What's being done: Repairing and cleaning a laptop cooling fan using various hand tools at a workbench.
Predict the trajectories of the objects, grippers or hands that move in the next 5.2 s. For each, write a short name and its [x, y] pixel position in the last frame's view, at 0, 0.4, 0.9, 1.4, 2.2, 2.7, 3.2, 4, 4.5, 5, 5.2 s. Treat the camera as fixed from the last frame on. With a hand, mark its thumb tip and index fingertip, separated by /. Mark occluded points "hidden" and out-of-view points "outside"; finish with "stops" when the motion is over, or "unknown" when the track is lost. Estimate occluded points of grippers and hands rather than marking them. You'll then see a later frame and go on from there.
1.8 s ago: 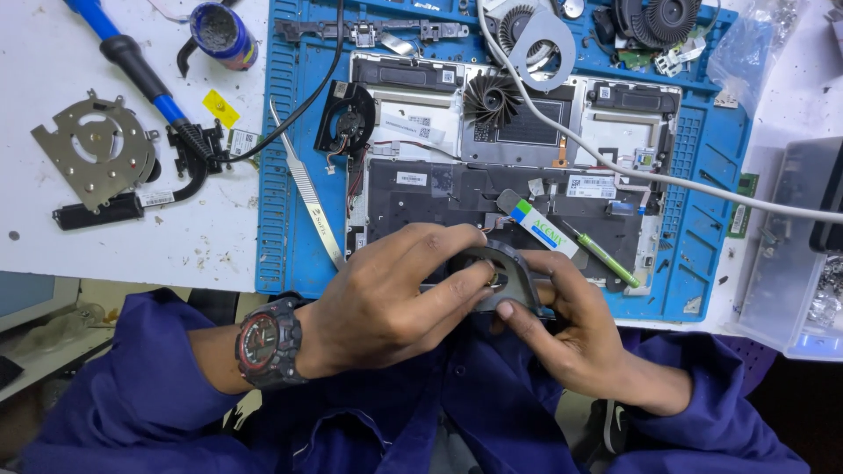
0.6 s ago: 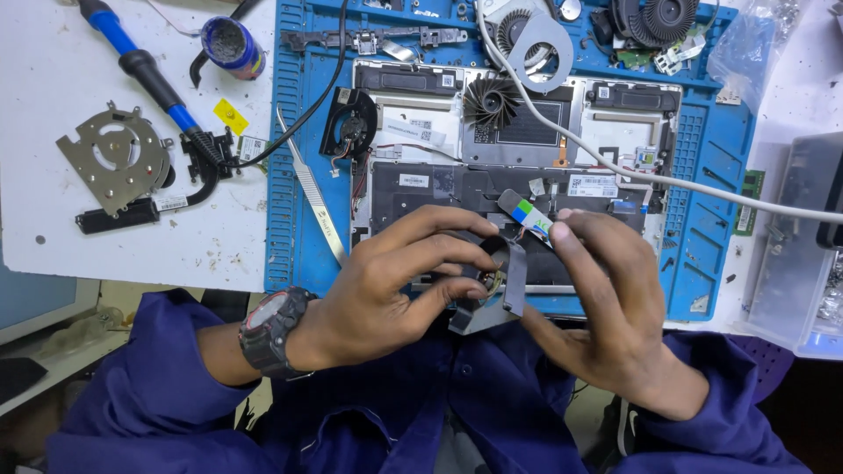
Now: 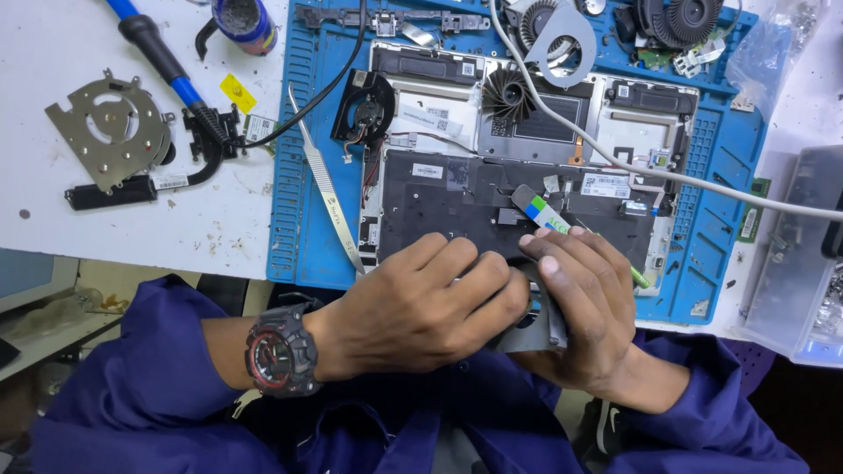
grey and black laptop fan housing with wires: [531, 308] [517, 320] [531, 319] [520, 316] [507, 299] [516, 298] [499, 274] [499, 254] [500, 277] [506, 280] [510, 279]
flat metal pry tool with green and blue label: [547, 217] [547, 217] [547, 217] [547, 217] [547, 217] [551, 213] [584, 303] [550, 287] [546, 278] [541, 279] [535, 279]
left hand: [503, 288]/[504, 280] [493, 300]/[496, 295] [504, 307]/[498, 287] [500, 311]/[489, 297] [499, 305]/[466, 290] [505, 286]/[477, 287] [495, 281]/[481, 243] [499, 274]/[488, 263] [486, 263]/[507, 251] [476, 250]/[516, 264] [487, 263]/[515, 259]
right hand: [519, 326]/[548, 270] [509, 344]/[525, 274] [496, 365]/[535, 256] [494, 355]/[517, 253] [537, 294]/[575, 219] [560, 230]/[572, 217] [617, 306]/[610, 295] [564, 295]/[567, 281] [559, 291]/[558, 280] [552, 283]/[552, 277] [546, 286]/[546, 276]

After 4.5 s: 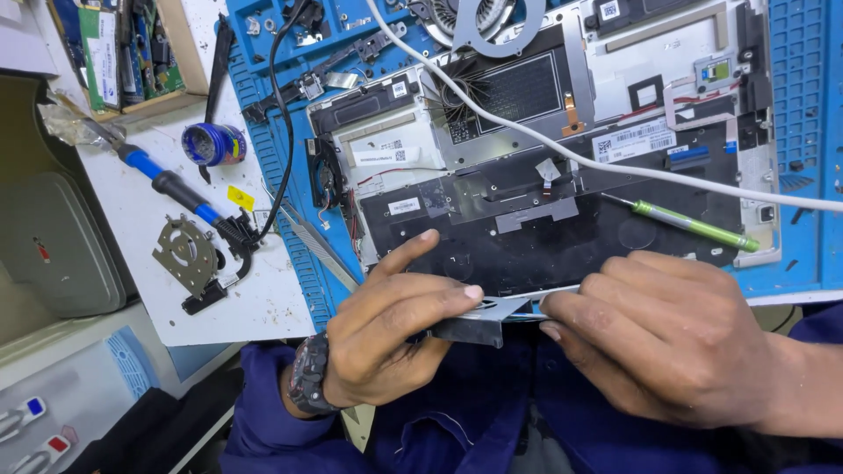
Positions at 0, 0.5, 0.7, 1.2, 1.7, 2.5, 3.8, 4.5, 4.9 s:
grey and black laptop fan housing with wires: [472, 321] [480, 323] [486, 320] [508, 328] [479, 346] hidden [502, 341] [484, 347] hidden
flat metal pry tool with green and blue label: [529, 311] [527, 311] [526, 308] [531, 321] [523, 340] hidden hidden hidden hidden
left hand: [460, 305]/[467, 295] [447, 292]/[481, 306] [461, 304]/[483, 299] [513, 367]/[493, 313] [505, 351]/[506, 348] [518, 358]/[523, 352] [511, 347]/[526, 340] [483, 329]/[510, 320] [491, 330]/[523, 327]
right hand: [548, 324]/[552, 306] [540, 313]/[547, 301] [541, 314]/[545, 298] [540, 326]/[534, 309] [527, 343]/[557, 351] [534, 346]/[574, 359] [525, 345]/[551, 362] [533, 333]/[576, 341] [538, 335]/[578, 343]

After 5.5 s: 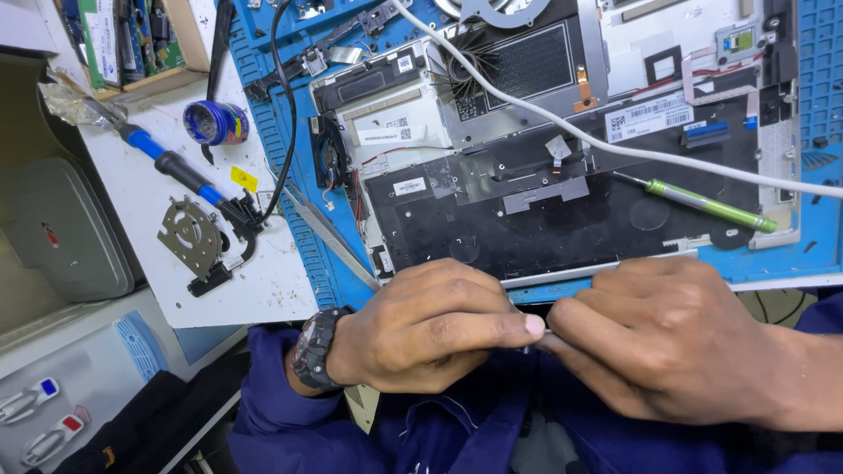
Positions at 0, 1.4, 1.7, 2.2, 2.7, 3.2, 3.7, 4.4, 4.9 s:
grey and black laptop fan housing with wires: hidden [496, 317] [501, 328] [501, 334] [478, 294] [489, 297] [414, 277] [422, 279] [426, 282]
flat metal pry tool with green and blue label: hidden [626, 271] [616, 272] [609, 266] [616, 265] [612, 265] [566, 307] [508, 309] [507, 305]
left hand: [498, 329]/[525, 329] [516, 317]/[518, 331] [499, 332]/[495, 320] [486, 322]/[498, 302] [481, 310]/[491, 254] [500, 354]/[484, 248] [376, 253]/[429, 220] [357, 267]/[431, 226] [366, 282]/[437, 231]
right hand: [546, 336]/[599, 343] [558, 312]/[596, 299] [551, 315]/[566, 299] [550, 310]/[578, 305] [562, 300]/[606, 288] [557, 291]/[576, 276] [558, 327]/[542, 316] [513, 321]/[495, 333] [513, 319]/[492, 327]

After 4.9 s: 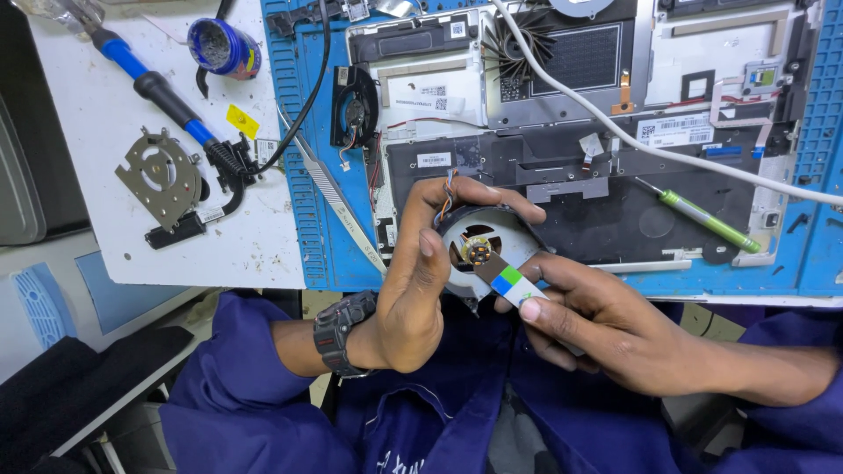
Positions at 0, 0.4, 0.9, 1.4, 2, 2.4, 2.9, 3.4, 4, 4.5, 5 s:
grey and black laptop fan housing with wires: [482, 250] [487, 273] [537, 296] [516, 269] [526, 264] [517, 270] [521, 268] [518, 264] [509, 259] [478, 244] [498, 266]
flat metal pry tool with green and blue label: [522, 292] [521, 294] [561, 291] [552, 276] [541, 281] [534, 292] [540, 285] [541, 279] [543, 269] [587, 288] [551, 270]
left hand: [431, 239]/[488, 203] [458, 255]/[524, 228] [507, 226]/[604, 229] [491, 203]/[563, 231] [475, 218]/[553, 214] [465, 230]/[541, 228] [458, 226]/[539, 218] [466, 223]/[539, 216] [471, 210]/[540, 219] [435, 171]/[509, 182] [464, 209]/[533, 215]
right hand: [529, 306]/[502, 313] [522, 304]/[515, 331] [555, 296]/[553, 343] [552, 293]/[572, 319] [557, 285]/[542, 312] [546, 284]/[557, 335] [552, 290]/[553, 318] [556, 286]/[545, 318] [554, 282]/[580, 295] [633, 301]/[561, 287] [559, 284]/[547, 282]

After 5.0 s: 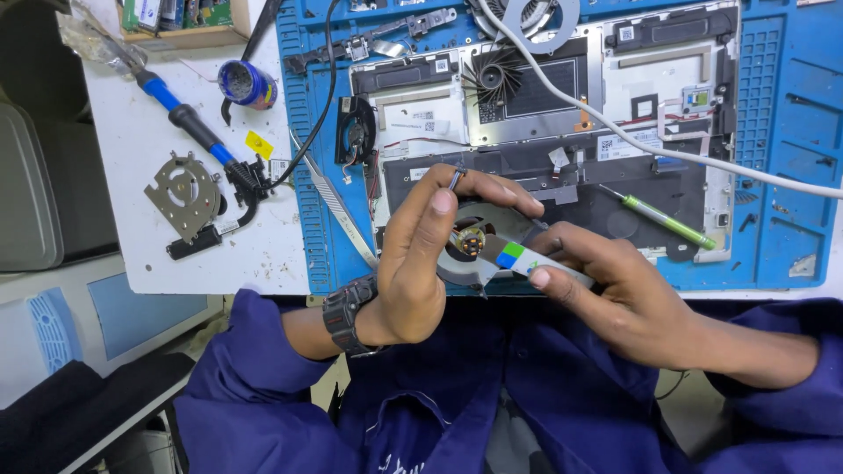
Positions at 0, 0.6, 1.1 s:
flat metal pry tool with green and blue label: [531, 263] [513, 262] [515, 263]
left hand: [444, 195]/[503, 204] [447, 206]/[503, 221] [449, 214]/[505, 228]
right hand: [537, 273]/[529, 275] [530, 278]/[556, 287] [530, 279]/[568, 291]

